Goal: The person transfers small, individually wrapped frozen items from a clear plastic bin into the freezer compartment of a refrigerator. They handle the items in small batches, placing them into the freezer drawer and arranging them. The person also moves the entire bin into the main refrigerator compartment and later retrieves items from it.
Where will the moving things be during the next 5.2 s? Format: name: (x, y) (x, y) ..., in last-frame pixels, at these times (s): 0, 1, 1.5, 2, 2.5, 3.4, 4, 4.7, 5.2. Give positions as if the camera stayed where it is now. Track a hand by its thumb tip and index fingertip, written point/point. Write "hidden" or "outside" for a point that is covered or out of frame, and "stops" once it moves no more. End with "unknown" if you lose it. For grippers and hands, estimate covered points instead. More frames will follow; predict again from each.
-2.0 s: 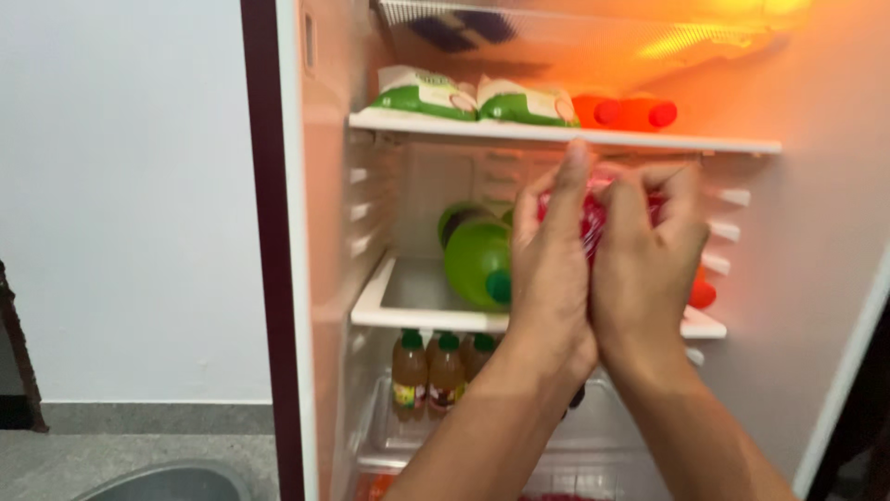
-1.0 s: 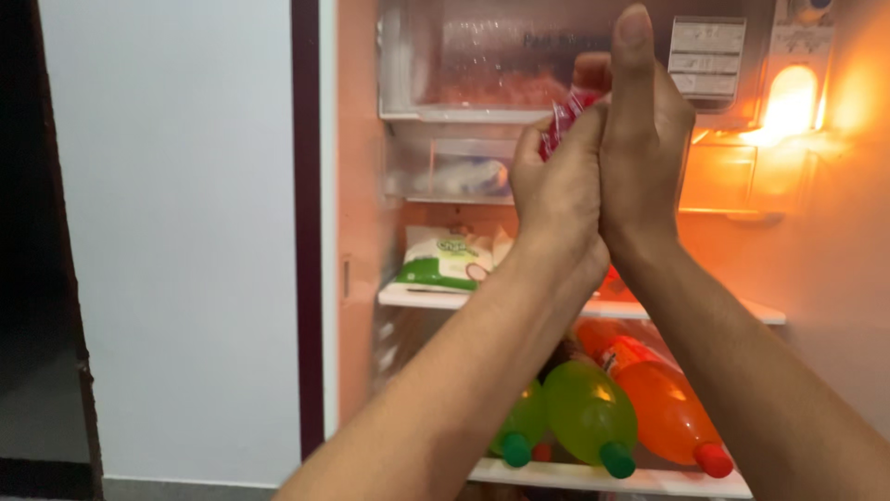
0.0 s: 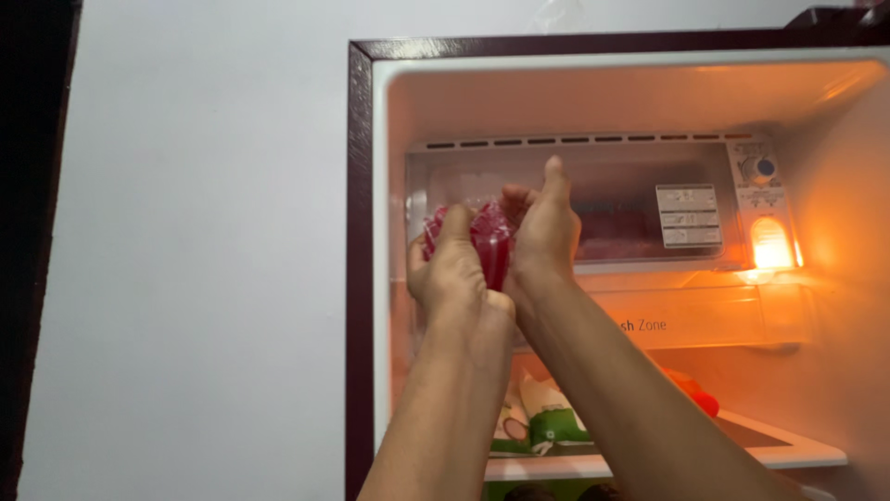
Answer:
bunch of red wrapped ice pops: (476, 242) (346, 174) (296, 142) (473, 167) (576, 188) (604, 162) (593, 174) (587, 188) (587, 200)
clear plastic freezer door: (581, 212) (558, 205) (627, 153) outside outside outside stops
left hand: (471, 216)/(446, 219) (319, 120)/(306, 142) (262, 76)/(248, 110) (449, 123)/(404, 180) (569, 143)/(540, 164) (587, 129)/(587, 144) (591, 148)/(581, 162) (586, 194)/(587, 173) (587, 207)/(589, 186)
right hand: (558, 164)/(508, 194) (364, 228)/(404, 231) (411, 174)/(490, 121) outside outside (612, 188)/(598, 134) (597, 198)/(600, 165) (626, 210)/(623, 190) (614, 223)/(607, 211)

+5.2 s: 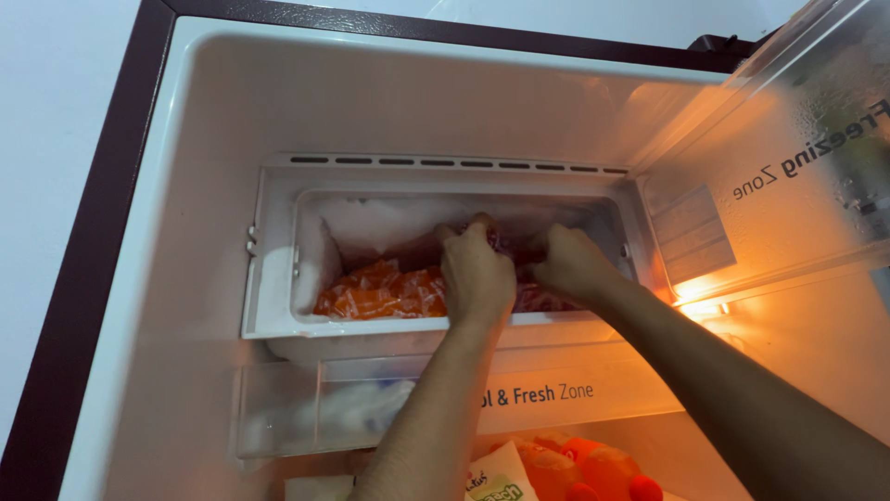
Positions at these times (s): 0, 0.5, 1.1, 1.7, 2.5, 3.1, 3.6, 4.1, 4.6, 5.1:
bunch of red wrapped ice pops: (492, 242) (503, 245) (483, 217) (502, 227) (505, 246) (515, 262) (508, 263) (519, 256) (526, 263) (505, 221)
left hand: (493, 251)/(494, 225) (497, 249)/(503, 237) (506, 207)/(478, 212) (526, 214)/(496, 217) (517, 243)/(498, 225) (522, 272)/(514, 243) (500, 265)/(500, 236) (505, 256)/(520, 244) (510, 261)/(528, 253) (501, 221)/(495, 198)
right hand: (527, 272)/(519, 259) (510, 262)/(513, 254) (542, 231)/(538, 221) (522, 267)/(519, 270) (535, 280)/(539, 285) (541, 286)/(548, 310) (559, 286)/(543, 283) (553, 275)/(550, 280) (553, 286)/(536, 278) (549, 253)/(526, 195)

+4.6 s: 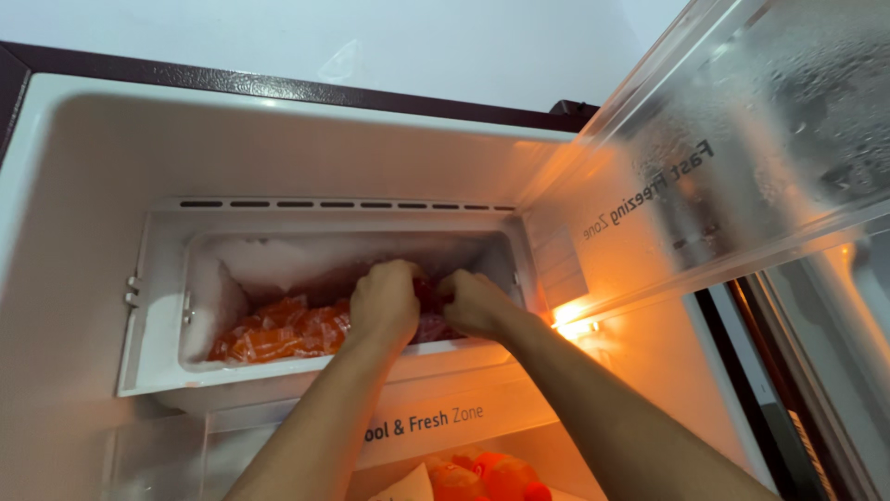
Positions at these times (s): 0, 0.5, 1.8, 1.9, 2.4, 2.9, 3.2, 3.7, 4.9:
bunch of red wrapped ice pops: (421, 289) (392, 254) (356, 246) (356, 247) (364, 246) (429, 247) (430, 275) (436, 280) (401, 277)
left hand: (404, 289)/(421, 281) (387, 256)/(383, 235) (358, 242)/(355, 232) (358, 241)/(354, 233) (353, 242)/(346, 235) (400, 254)/(396, 248) (381, 285)/(410, 264) (387, 290)/(392, 284) (430, 303)/(393, 292)
right hand: (447, 310)/(433, 302) (431, 283)/(411, 231) (421, 272)/(415, 260) (418, 273)/(418, 259) (390, 263)/(376, 227) (445, 252)/(437, 239) (473, 278)/(467, 271) (474, 298)/(469, 285) (411, 284)/(394, 272)

